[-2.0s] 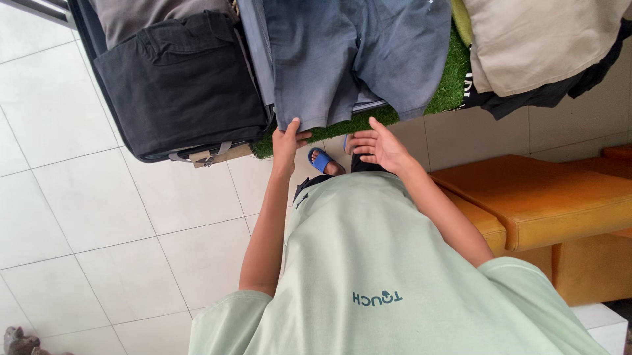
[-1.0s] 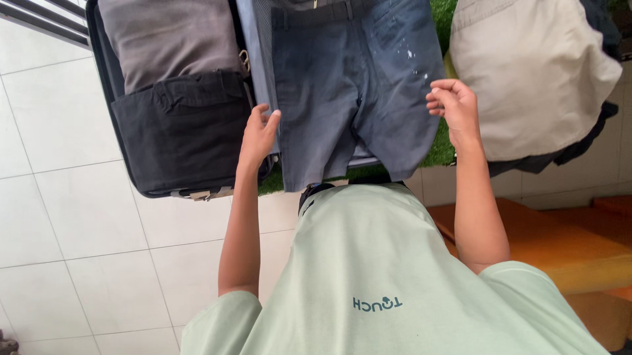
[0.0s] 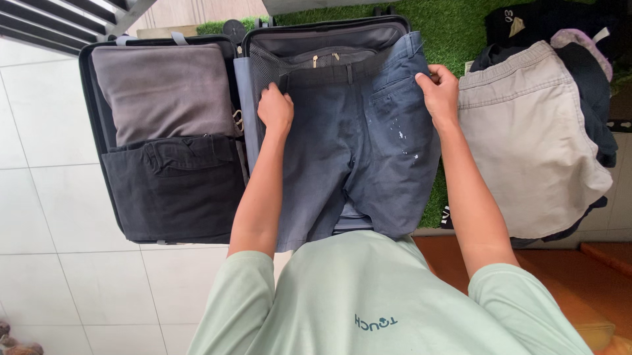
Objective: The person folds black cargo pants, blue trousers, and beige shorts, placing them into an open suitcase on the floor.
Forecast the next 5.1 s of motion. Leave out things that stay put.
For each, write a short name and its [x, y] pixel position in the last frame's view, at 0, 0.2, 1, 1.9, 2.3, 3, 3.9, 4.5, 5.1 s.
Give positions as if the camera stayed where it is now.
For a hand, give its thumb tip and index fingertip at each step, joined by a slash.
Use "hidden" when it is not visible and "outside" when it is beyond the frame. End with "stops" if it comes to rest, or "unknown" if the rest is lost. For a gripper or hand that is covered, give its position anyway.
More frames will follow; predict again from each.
blue shorts with white paint spots: [351, 138] [347, 133] [338, 121] [334, 153] [340, 150] [342, 173] [339, 182] [339, 174] [329, 166]
left hand: [286, 93]/[275, 90] [274, 80]/[264, 82] [347, 174]/[342, 176] [290, 216]/[275, 199] [279, 214]/[268, 212] [263, 229]/[264, 233] [282, 218]/[262, 201] [268, 137]/[246, 128] [245, 110]/[238, 111]
right hand: [418, 75]/[422, 69] [417, 69]/[422, 67] [424, 134]/[421, 135] [407, 208]/[410, 199] [323, 208]/[327, 205] [356, 223]/[358, 219] [347, 246]/[362, 228] [346, 244]/[358, 229] [340, 247]/[352, 233]

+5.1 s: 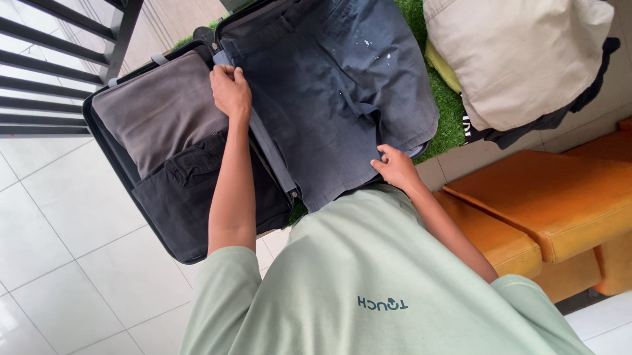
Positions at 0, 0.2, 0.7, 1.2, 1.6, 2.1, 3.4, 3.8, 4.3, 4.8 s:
blue shorts with white paint spots: [331, 89] [326, 92] [329, 91] [342, 80] [340, 65] [338, 59] [318, 105] [319, 109] [315, 110] [325, 104]
left hand: [237, 69]/[232, 72] [226, 61]/[220, 65] [243, 76]/[213, 56] [338, 112]/[330, 93] [377, 110]/[366, 87] [370, 104]/[364, 92] [294, 72]/[287, 73] [276, 95]/[268, 98] [282, 103]/[264, 88] [289, 104]/[269, 86]
right hand: [373, 163]/[379, 149] [368, 168]/[375, 155] [382, 144]/[385, 132] [450, 83]/[453, 79] [434, 54]/[430, 46] [429, 50]/[422, 47] [350, 156]/[345, 142] [329, 188]/[321, 176] [356, 140]/[365, 132] [374, 119]/[385, 111]

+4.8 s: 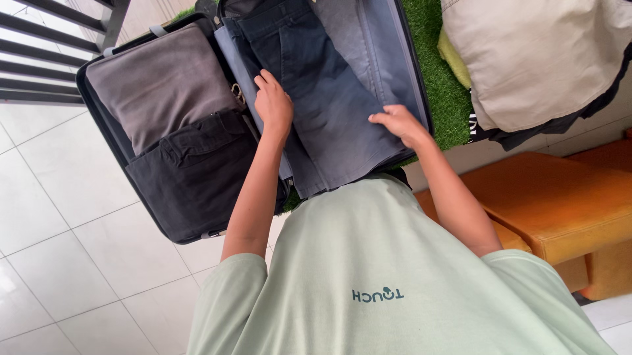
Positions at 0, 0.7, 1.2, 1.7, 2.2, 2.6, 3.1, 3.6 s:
blue shorts with white paint spots: [321, 97] [314, 82] [325, 80] [326, 79] [327, 86] [333, 95] stops
left hand: [283, 94]/[263, 74] [323, 145]/[293, 131] [339, 141]/[313, 136] [336, 135]/[328, 132] [325, 124]/[332, 123] [309, 137]/[281, 121] [313, 79]/[289, 83] [301, 74]/[295, 78]
right hand: [370, 116]/[381, 108] [359, 129]/[365, 124] [386, 106]/[382, 102] [373, 123]/[371, 120] [380, 112]/[370, 113] [387, 120]/[380, 125] [378, 126]/[374, 123] [380, 130]/[388, 116]

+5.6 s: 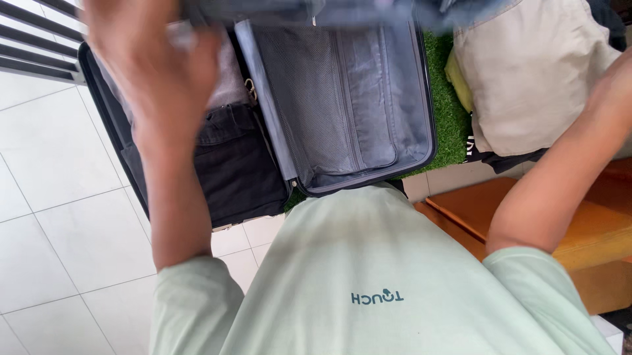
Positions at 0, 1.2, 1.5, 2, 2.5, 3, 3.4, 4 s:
blue shorts with white paint spots: [341, 10] [342, 70] [341, 70] [345, 68] [346, 58] [344, 55] [341, 54] [342, 51]
left hand: [210, 38]/[206, 7] [287, 127]/[285, 119] [289, 128]/[283, 124] [307, 119]/[301, 112] [333, 113]/[328, 105] [336, 113]/[332, 103] [341, 113]/[329, 100] [329, 115]/[325, 98]
right hand: [595, 12]/[601, 3] [394, 135]/[418, 125] [394, 129]/[410, 121] [391, 116]/[400, 103] [349, 114]/[353, 93] [345, 108]/[342, 91] [340, 107]/[338, 89] [356, 103]/[347, 85]

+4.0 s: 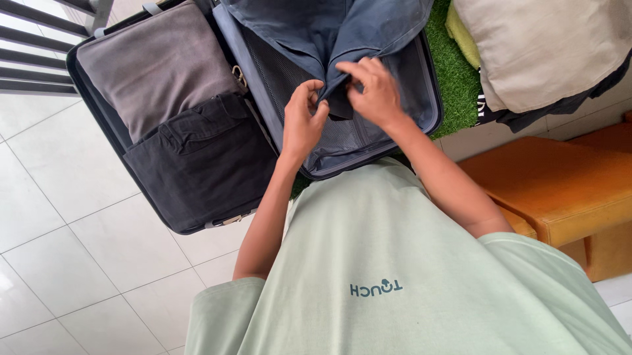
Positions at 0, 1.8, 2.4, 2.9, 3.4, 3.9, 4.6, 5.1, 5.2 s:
blue shorts with white paint spots: [331, 30] [280, 82] [286, 81] [288, 108] [345, 65] [328, 15] [308, 5] [316, 4] [316, 4]
left hand: [325, 102]/[319, 84] [224, 173]/[222, 161] [246, 154]/[241, 142] [297, 98]/[281, 70] [242, 106]/[298, 83] [269, 21]/outside [319, 82]/[276, 82] [315, 84]/[291, 85] [318, 87]/[291, 86]

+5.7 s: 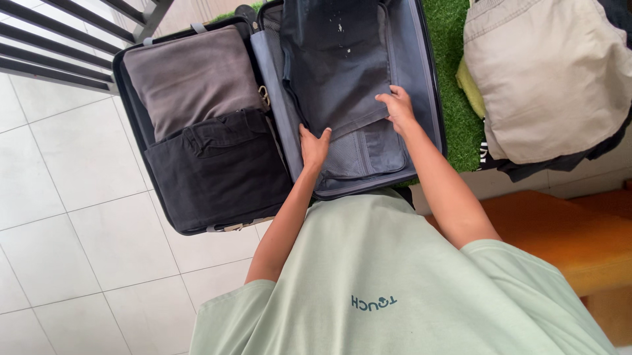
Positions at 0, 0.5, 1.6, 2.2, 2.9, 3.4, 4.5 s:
blue shorts with white paint spots: [338, 57] [338, 52] [352, 111] [359, 102] [350, 93] stops
left hand: [329, 129]/[298, 124] [326, 129]/[318, 125] [338, 177]/[313, 160] [338, 152]/[314, 143] [331, 143]/[323, 152] [316, 137]/[310, 137] [340, 149]/[308, 147]
right hand: [378, 98]/[387, 87] [380, 97]/[381, 96] [404, 154]/[421, 137] [405, 130]/[403, 126] [390, 164]/[412, 149] [404, 145]/[407, 140] [375, 161]/[376, 134]

